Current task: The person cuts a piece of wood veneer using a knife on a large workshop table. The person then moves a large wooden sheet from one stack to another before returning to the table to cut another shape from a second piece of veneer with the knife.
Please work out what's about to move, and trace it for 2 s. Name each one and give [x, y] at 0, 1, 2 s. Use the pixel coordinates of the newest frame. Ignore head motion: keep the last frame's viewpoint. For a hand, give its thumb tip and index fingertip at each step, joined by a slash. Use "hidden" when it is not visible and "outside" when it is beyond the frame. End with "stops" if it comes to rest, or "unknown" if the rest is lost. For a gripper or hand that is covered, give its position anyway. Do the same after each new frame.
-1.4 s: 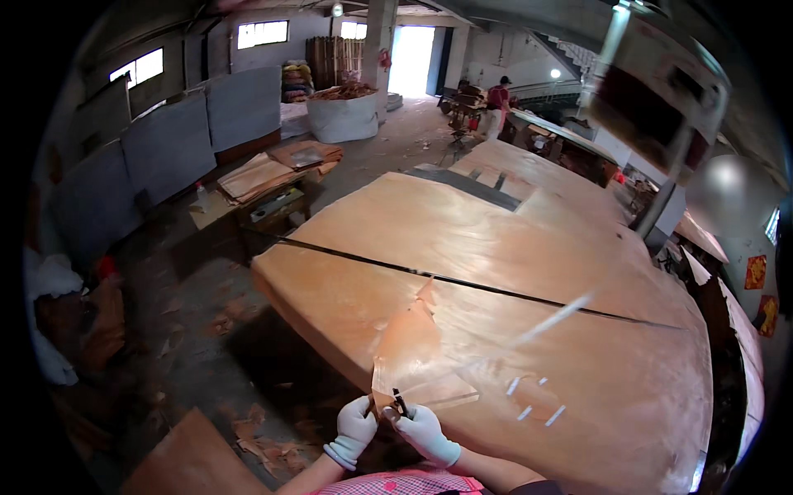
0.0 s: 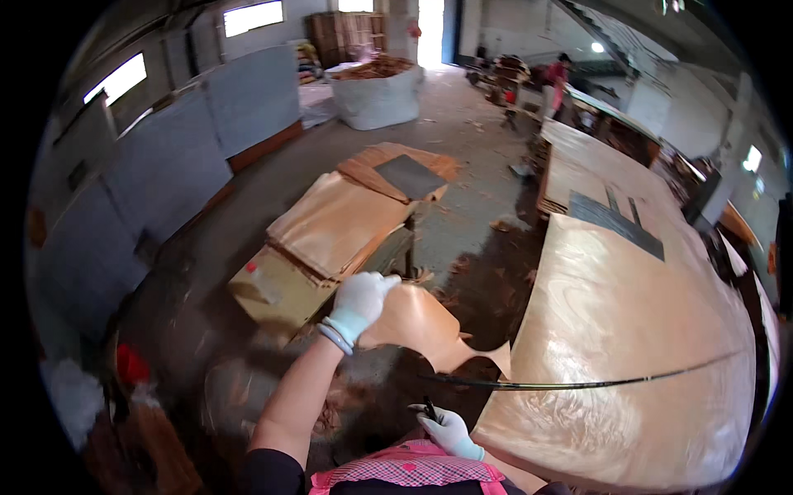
irregular wood veneer offcut: [419, 325] [372, 197] hidden
small black-handled knife: [430, 410] [516, 300] [577, 241]
long thin black rod: [564, 386] [564, 386] [590, 361]
left hand: [385, 285]/[395, 278] [344, 184]/[341, 171] [470, 249]/[464, 253]
right hand: [422, 417]/[416, 410] [506, 294]/[507, 290] [570, 238]/[567, 245]

